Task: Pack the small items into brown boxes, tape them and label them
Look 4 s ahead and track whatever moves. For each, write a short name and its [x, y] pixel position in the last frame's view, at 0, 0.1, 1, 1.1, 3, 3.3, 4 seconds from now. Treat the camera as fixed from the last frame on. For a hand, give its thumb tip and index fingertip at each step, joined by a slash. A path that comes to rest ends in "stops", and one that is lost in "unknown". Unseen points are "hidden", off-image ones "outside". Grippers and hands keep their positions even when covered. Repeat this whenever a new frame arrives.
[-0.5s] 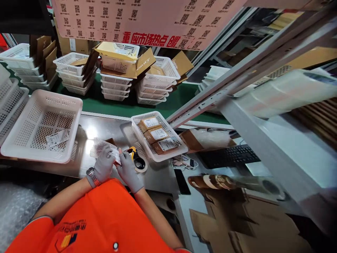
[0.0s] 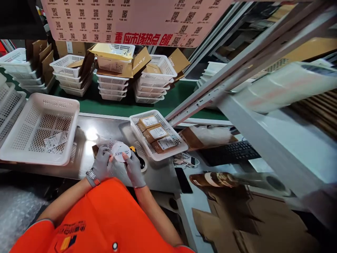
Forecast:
white round disc item: [121, 151] [120, 151] [117, 163] [117, 164] [107, 145] [106, 147] [104, 153]
clear bubble wrap pouch: [110, 152] [112, 152] [116, 163] [115, 164] [106, 145] [105, 148] [103, 153]
small brown cardboard box: [98, 150] [98, 150] [98, 150] [98, 150] [99, 151] [100, 152] [103, 154]
left hand: [110, 156]/[111, 158] [110, 155]/[112, 156] [113, 156]/[113, 160] [111, 156]/[112, 161] [102, 154]/[92, 142] unknown

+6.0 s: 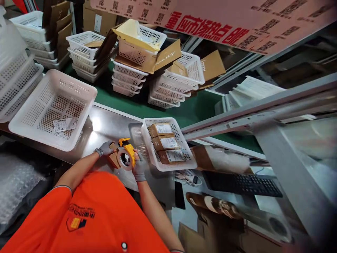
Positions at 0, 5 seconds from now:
yellow tape dispenser with tape roll: [126, 155] [118, 170]
right hand: [133, 153]/[131, 151] [71, 124]/[70, 121]

